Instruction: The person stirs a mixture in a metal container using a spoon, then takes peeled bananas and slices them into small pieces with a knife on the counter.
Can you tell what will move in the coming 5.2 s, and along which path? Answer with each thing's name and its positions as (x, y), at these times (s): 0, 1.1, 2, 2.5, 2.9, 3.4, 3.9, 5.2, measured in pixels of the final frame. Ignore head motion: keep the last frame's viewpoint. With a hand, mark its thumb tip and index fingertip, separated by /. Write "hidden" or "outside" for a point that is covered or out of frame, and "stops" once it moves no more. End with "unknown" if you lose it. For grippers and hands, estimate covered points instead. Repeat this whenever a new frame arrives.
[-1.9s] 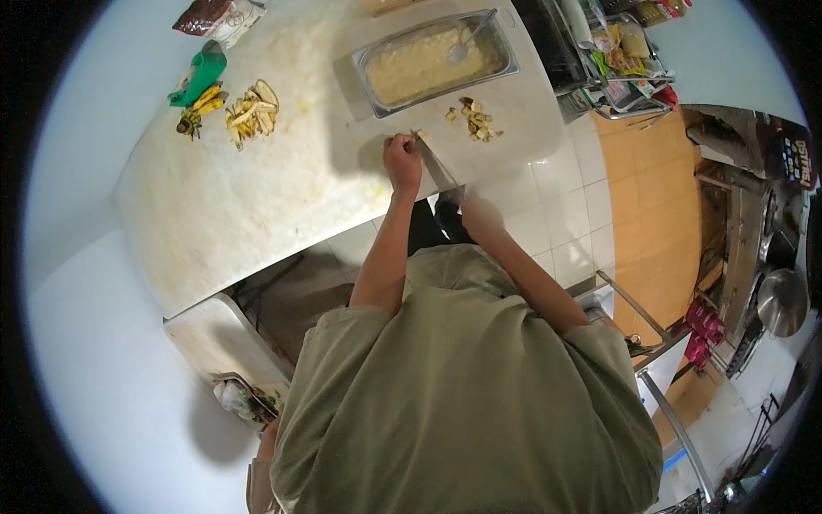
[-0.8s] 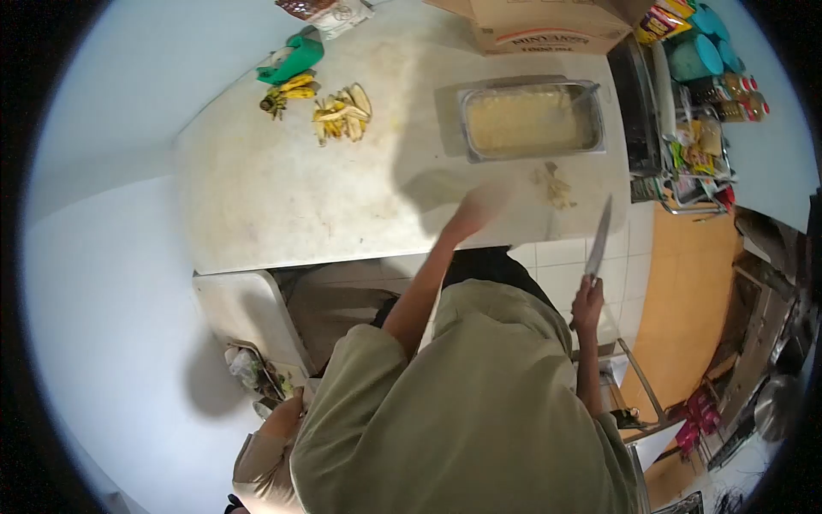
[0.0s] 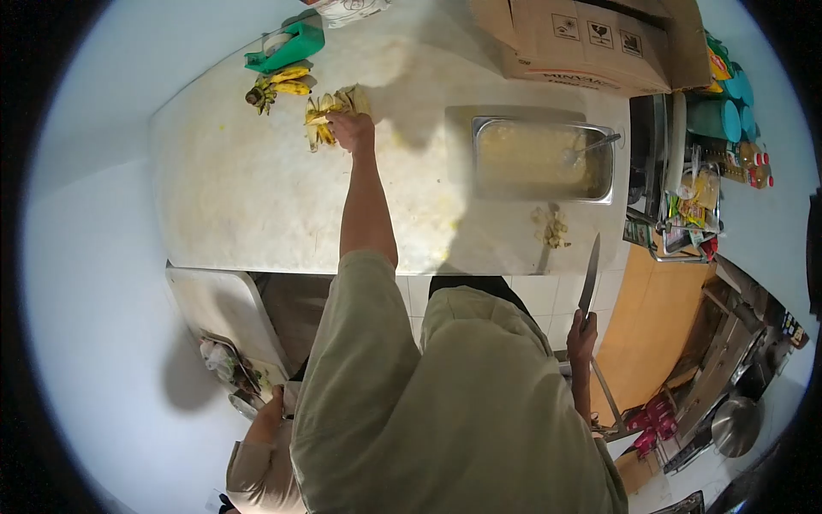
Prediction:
kitchen knife: (588, 285) (566, 291) (560, 298) (539, 285) (535, 274) (523, 256) (513, 240) (523, 263)
yellow banana peel strip: (329, 126) (490, 230) (517, 250) (506, 246) stops
left hand: (357, 116)/(335, 115) (467, 261)/(470, 246) (518, 261)/(514, 250) (496, 257)/(502, 241) stops
right hand: (579, 311)/(581, 321) (560, 316)/(560, 324) (556, 321)/(559, 321) (543, 313)/(552, 310) (540, 303)/(549, 301) (531, 293)/(540, 287) (522, 276)/(530, 274) (529, 298)/(538, 299)

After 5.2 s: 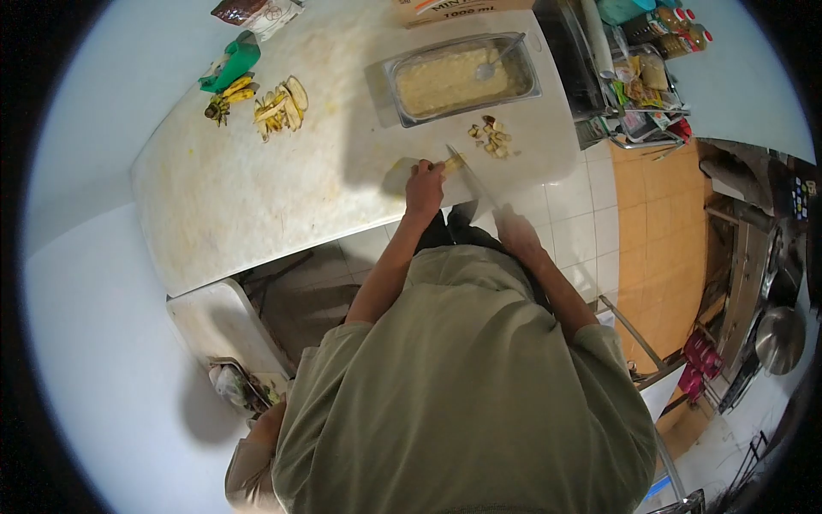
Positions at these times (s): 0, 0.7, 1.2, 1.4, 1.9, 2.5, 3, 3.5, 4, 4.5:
kitchen knife: (477, 184) (465, 172) (485, 185) (469, 182) (463, 181) (465, 180) (495, 172) (466, 190) (460, 185) (494, 173)
right hand: (494, 218)/(505, 218) (488, 203)/(498, 199) (496, 218)/(507, 219) (488, 218)/(500, 218) (480, 216)/(491, 216) (487, 213)/(498, 212) (502, 210)/(513, 215) (480, 224)/(492, 223) (478, 219)/(489, 218) (502, 210)/(512, 213)

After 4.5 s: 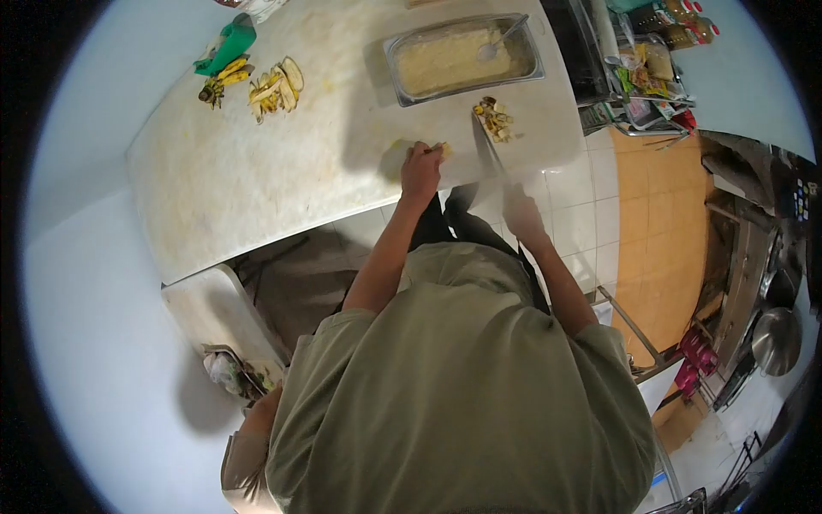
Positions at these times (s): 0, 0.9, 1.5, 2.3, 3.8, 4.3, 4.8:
kitchen knife: (495, 155) (491, 157) (486, 174) (455, 174) (444, 167) (471, 153) (461, 169)
left hand: (439, 161)/(443, 149) (453, 146)/(444, 128) (460, 140)/(454, 130) (435, 162)/(432, 156) stops
right hand: (501, 194)/(512, 196) (496, 189)/(506, 196) (503, 212)/(512, 217) (480, 211)/(486, 208) (464, 200)/(474, 195) (481, 189)/(494, 186) (483, 206)/(497, 204)

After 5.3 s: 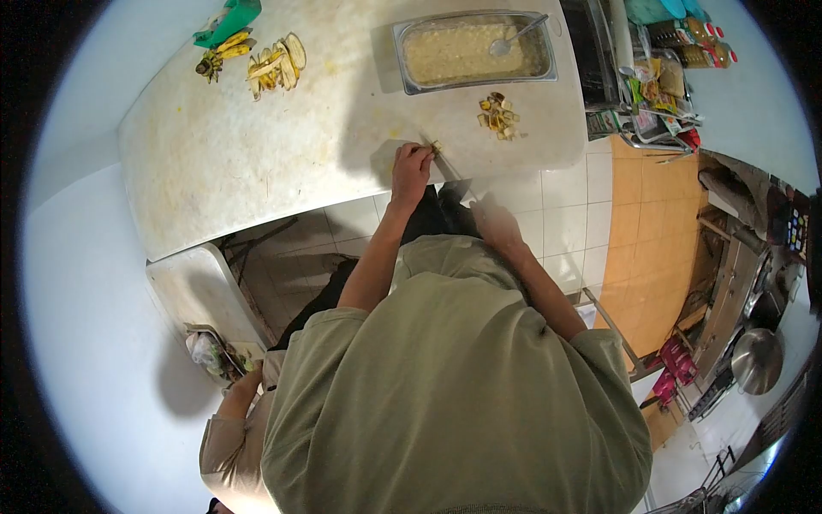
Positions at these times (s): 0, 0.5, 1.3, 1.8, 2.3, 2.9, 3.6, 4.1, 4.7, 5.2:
kitchen knife: (456, 175) (440, 165) (501, 154) (453, 178) (442, 175) (510, 158) (443, 174) (440, 178) (510, 159) (533, 195)
left hand: (431, 155)/(430, 149) (430, 157)/(430, 154) (432, 156)/(432, 147) (426, 159)/(425, 155) (427, 158)/(427, 155) (426, 159)/(427, 156) (420, 161)/(419, 157) (422, 160)/(420, 160) (443, 142)/(442, 140) (432, 128)/(435, 124)
right hand: (473, 206)/(488, 206) (459, 196)/(472, 197) (504, 187)/(516, 192) (468, 211)/(480, 210) (462, 206)/(474, 208) (507, 189)/(517, 195) (460, 210)/(472, 209) (461, 212)/(474, 211) (517, 194)/(527, 202) (530, 227)/(533, 242)

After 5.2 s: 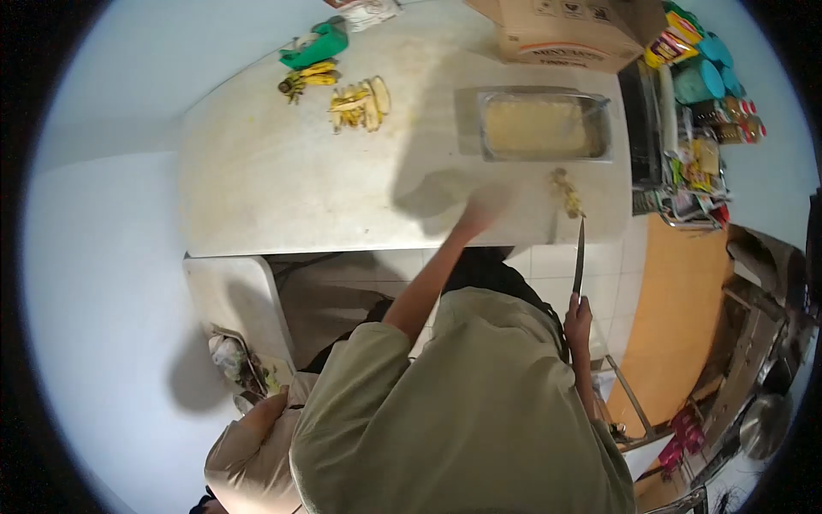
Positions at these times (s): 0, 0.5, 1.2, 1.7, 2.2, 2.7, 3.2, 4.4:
kitchen knife: (579, 266) (579, 255) (569, 246) (557, 255) (525, 232) (539, 239) (523, 236) (515, 236)
wide pale banana peel strip: (380, 94) (380, 94) (396, 79) (506, 210) (508, 210) (510, 210) (506, 210) (500, 211)
left hand: (499, 195)/(503, 191) (389, 112)/(381, 106) (398, 88)/(397, 78) (506, 230)/(505, 210) (506, 220)/(507, 206) (507, 219)/(507, 207) (505, 219)/(505, 208) (500, 221)/(503, 213)
right hand: (573, 295)/(574, 308) (578, 285)/(584, 295) (573, 272)/(579, 277) (557, 271)/(563, 275) (534, 268)/(542, 270) (540, 269)/(549, 272) (531, 268)/(541, 270) (526, 269)/(536, 272)

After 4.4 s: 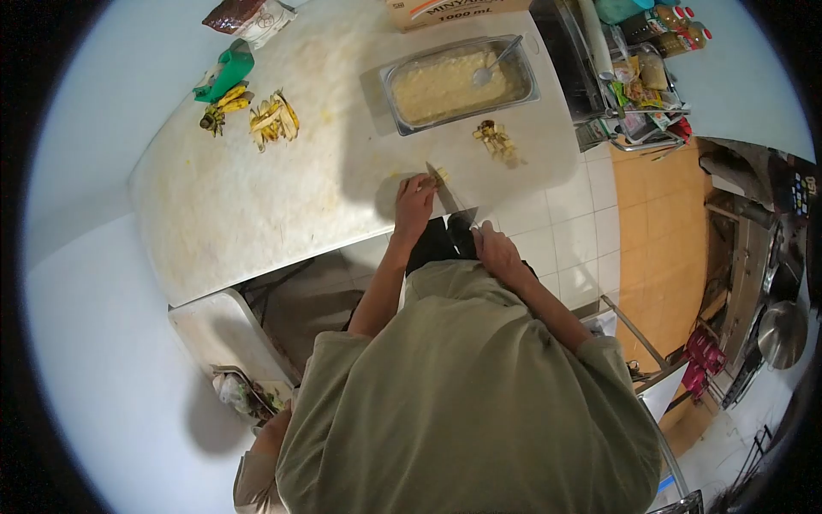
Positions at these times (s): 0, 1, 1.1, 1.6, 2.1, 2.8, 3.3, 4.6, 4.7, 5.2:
kitchen knife: (453, 202) (449, 202) (446, 205) (439, 193) (506, 185) (436, 201) (462, 181) (430, 201) (439, 204) (504, 178)
left hand: (434, 191)/(435, 182) (429, 194)/(429, 187) (428, 196)/(429, 187) (429, 194)/(430, 186) (428, 195)/(430, 186) (420, 198)/(421, 193) stops
right hand: (474, 233)/(486, 234) (479, 233)/(490, 232) (467, 237)/(480, 237) (460, 228)/(471, 228) (507, 213)/(517, 218) (460, 236)/(473, 236) (479, 220)/(490, 218) (453, 234)/(465, 233) (460, 236)/(473, 234) (511, 207)/(521, 215)

